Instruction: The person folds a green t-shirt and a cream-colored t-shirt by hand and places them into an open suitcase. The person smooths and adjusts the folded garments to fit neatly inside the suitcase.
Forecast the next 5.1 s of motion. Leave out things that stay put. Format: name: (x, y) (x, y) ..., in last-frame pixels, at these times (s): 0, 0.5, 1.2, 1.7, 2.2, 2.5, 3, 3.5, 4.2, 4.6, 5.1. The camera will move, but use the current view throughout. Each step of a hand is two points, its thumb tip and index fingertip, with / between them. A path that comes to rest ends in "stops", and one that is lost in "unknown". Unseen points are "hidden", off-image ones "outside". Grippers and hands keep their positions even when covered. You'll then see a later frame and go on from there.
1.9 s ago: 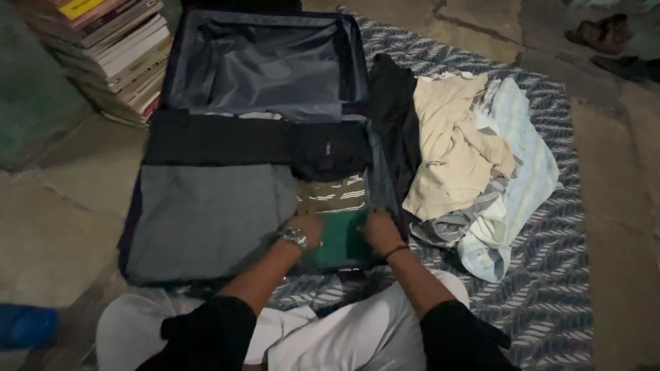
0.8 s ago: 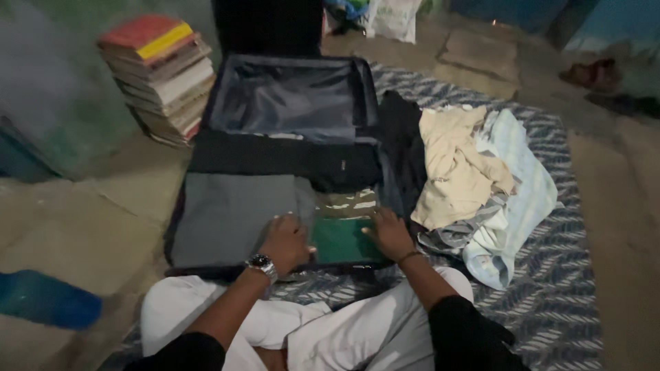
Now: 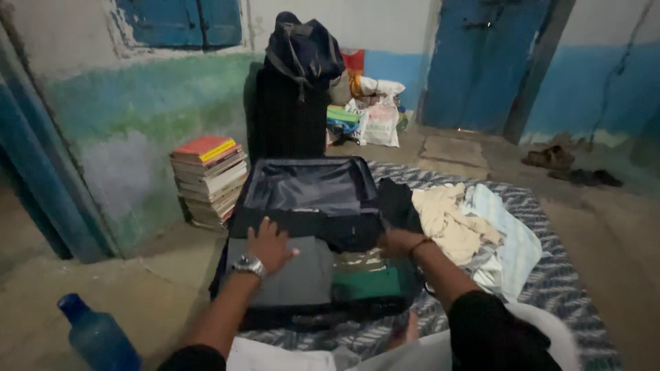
cream t-shirt: (449, 220) (449, 220) (449, 220) (449, 220) (449, 220) (449, 220) (449, 220) (449, 220) (459, 226) (415, 187) (355, 240)
left hand: (298, 253)/(285, 234) (308, 231)/(295, 212) (314, 260)/(309, 247) (345, 251)/(338, 234) (339, 268)/(340, 268) (358, 274)/(354, 276) (361, 279)/(358, 280) (365, 279)/(362, 280) (337, 280)/(332, 284) (339, 248)/(332, 257) (331, 248)/(338, 247)
right hand: (382, 253)/(382, 251) (399, 250)/(398, 247) (401, 282)/(403, 277) (411, 268)/(425, 259) (446, 276)/(448, 277) (449, 290)/(450, 287) (441, 293)/(440, 288) (442, 290)/(441, 286) (501, 242)/(502, 244) (368, 235)/(367, 224) (352, 284)/(353, 265)

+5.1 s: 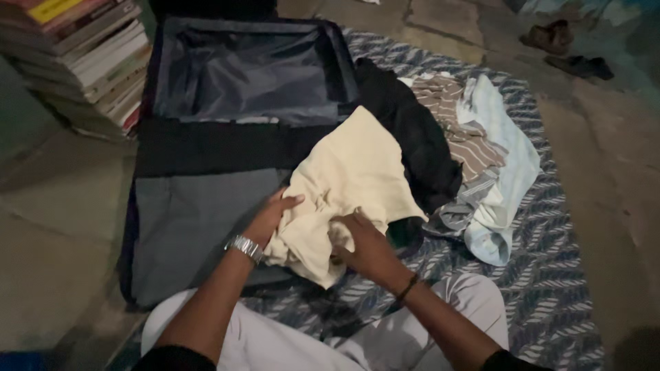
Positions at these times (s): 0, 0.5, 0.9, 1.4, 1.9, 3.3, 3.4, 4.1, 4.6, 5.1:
cream t-shirt: (342, 194) (336, 194) (335, 207) (323, 204) (289, 188) (308, 170) (301, 165) (286, 178) (301, 182) (295, 191)
left hand: (302, 197)/(309, 189) (286, 210)/(296, 196) (289, 202)/(275, 170) (264, 116)/(265, 86) (142, 80)/(125, 47) (172, 32)/(165, 25) (161, 24)/(148, 25) (179, 248)/(156, 235) (198, 261)/(191, 259) (214, 290)/(203, 265)
right hand: (335, 251)/(336, 222) (341, 228)/(332, 214) (358, 148)/(345, 135) (334, 200)/(330, 153) (485, 149)/(486, 146) (438, 59)/(444, 54) (430, 47)/(433, 42) (419, 195)/(404, 201) (461, 191)/(463, 190) (460, 223)/(451, 218)

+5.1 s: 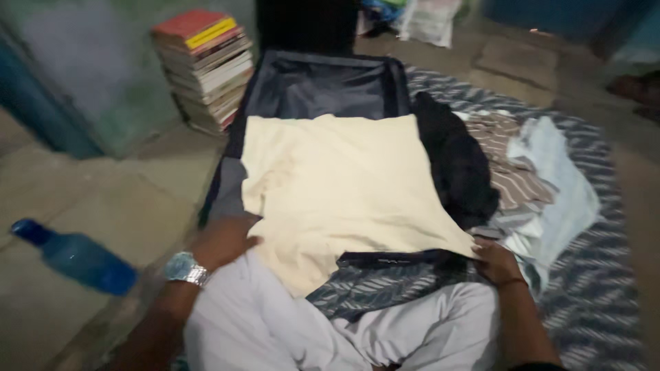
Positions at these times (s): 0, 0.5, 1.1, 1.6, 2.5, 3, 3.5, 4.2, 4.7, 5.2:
cream t-shirt: (335, 191) (336, 189) (338, 193) (331, 189) (335, 188) (339, 186) (333, 187) (337, 182) (339, 165) (324, 161)
left hand: (262, 240)/(258, 222) (265, 231)/(253, 213) (259, 210)/(250, 221) (231, 207)/(206, 198) (262, 249)/(253, 240) (286, 263)/(270, 252) (257, 263)/(252, 238) (233, 203)/(242, 212) (229, 194)/(226, 193) (232, 210)/(230, 212)
right hand: (479, 242)/(472, 238) (464, 248)/(463, 243) (462, 252)/(461, 248) (465, 252)/(465, 243) (472, 247)/(471, 242) (481, 250)/(480, 245) (490, 244)/(490, 239) (496, 204)/(488, 201) (453, 189)/(451, 190) (439, 211)/(431, 217)

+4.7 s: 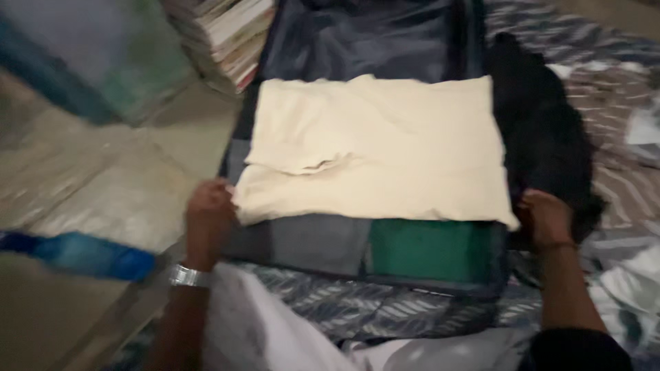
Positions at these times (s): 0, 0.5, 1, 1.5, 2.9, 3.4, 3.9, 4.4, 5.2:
cream t-shirt: (373, 153) (354, 145) (371, 153) (368, 156) (352, 215) (358, 213) (356, 204) (347, 202) (336, 203)
left hand: (230, 191)/(228, 189) (238, 206)/(236, 206) (240, 194)/(250, 199) (239, 197)/(236, 201) (279, 230)/(285, 215) (293, 184)/(294, 176) (252, 171)/(249, 160) (244, 159)/(243, 154) (240, 156)/(240, 153)
right hand: (531, 189)/(528, 189) (505, 217)/(493, 222) (535, 218)/(525, 217) (547, 223)/(538, 225) (538, 284)/(543, 278) (534, 281)/(541, 279) (363, 207)/(359, 196) (310, 199)/(315, 197) (310, 194)/(314, 199)

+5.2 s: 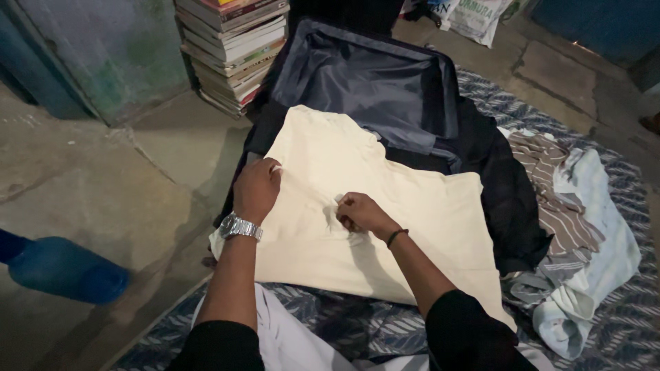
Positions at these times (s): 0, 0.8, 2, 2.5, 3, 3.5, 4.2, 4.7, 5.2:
cream t-shirt: (366, 218) (367, 218) (372, 226) (377, 229) (383, 227) (375, 230) (381, 232) (384, 222) (363, 216)
left hand: (279, 169)/(278, 166) (283, 169)/(283, 165) (288, 244)/(284, 237) (283, 257)/(297, 244) (291, 251)/(298, 244) (301, 253)/(306, 244) (265, 188)/(259, 187) (263, 165)/(253, 154) (249, 156)/(240, 153)
right hand: (337, 209)/(339, 215) (324, 219)/(325, 211) (338, 217)/(337, 199) (328, 225)/(329, 202) (314, 250)/(318, 227) (476, 226)/(478, 220) (498, 228)/(492, 230) (499, 214)/(488, 222) (498, 216)/(485, 211)

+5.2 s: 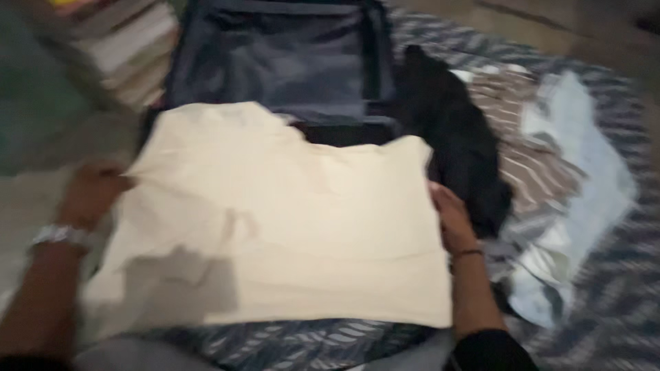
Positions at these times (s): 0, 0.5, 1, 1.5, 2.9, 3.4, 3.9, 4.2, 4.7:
cream t-shirt: (278, 222) (278, 220) (284, 214) (310, 213) (294, 264) (295, 267) (297, 268) (303, 263) (296, 263)
left hand: (133, 183)/(126, 181) (156, 168)/(143, 155) (172, 134)/(170, 136) (189, 108)/(181, 103) (129, 225)/(131, 196) (135, 255)/(131, 238) (86, 284)/(103, 274) (144, 204)/(138, 190) (162, 179)/(144, 170)
right hand: (435, 189)/(424, 184) (429, 178)/(425, 173) (441, 146)/(435, 140) (465, 142)/(454, 135) (479, 252)/(478, 244) (461, 261)/(458, 248) (469, 246)/(461, 238) (465, 218)/(456, 206) (450, 201)/(446, 197)

